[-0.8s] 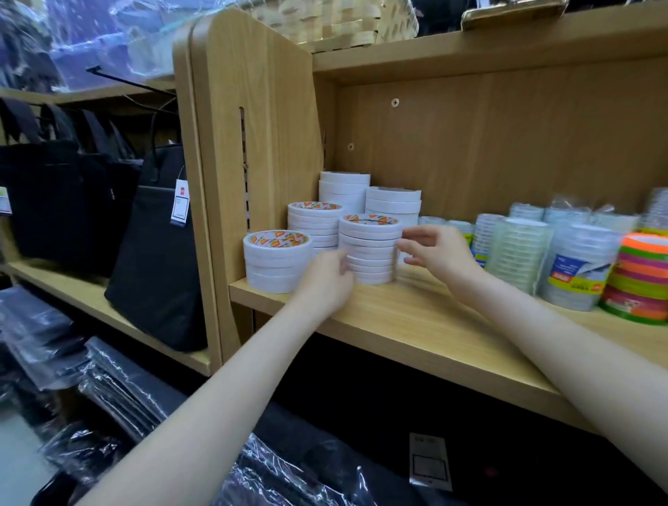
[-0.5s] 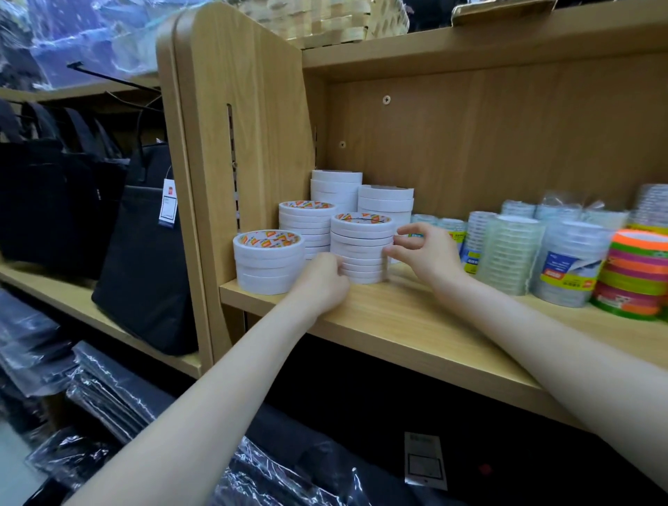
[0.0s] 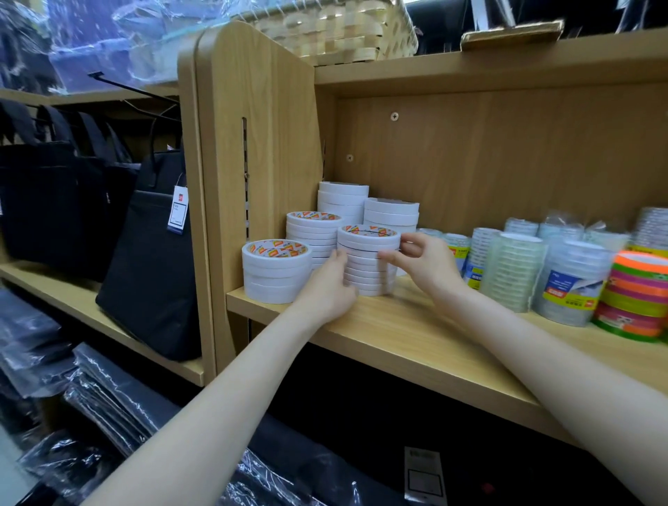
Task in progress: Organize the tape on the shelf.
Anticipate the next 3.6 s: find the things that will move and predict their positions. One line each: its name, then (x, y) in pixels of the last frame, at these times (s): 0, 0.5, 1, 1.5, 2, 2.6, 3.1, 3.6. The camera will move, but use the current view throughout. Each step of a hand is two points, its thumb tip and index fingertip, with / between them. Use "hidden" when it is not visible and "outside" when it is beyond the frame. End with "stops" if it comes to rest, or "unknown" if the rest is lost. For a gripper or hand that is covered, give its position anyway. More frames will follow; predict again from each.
left hand: (353, 287)/(350, 250) (336, 250)/(346, 235) (323, 211)/(329, 201) (314, 206)/(331, 212) (314, 201)/(335, 195) (318, 223)/(318, 221) (306, 211)/(312, 209) (445, 270)/(460, 260)
right hand: (378, 252)/(384, 239) (391, 263)/(403, 253) (391, 218)/(414, 200) (368, 194)/(370, 180) (368, 190)/(367, 179) (376, 235)/(378, 230) (381, 242)/(385, 236) (585, 305)/(588, 257)

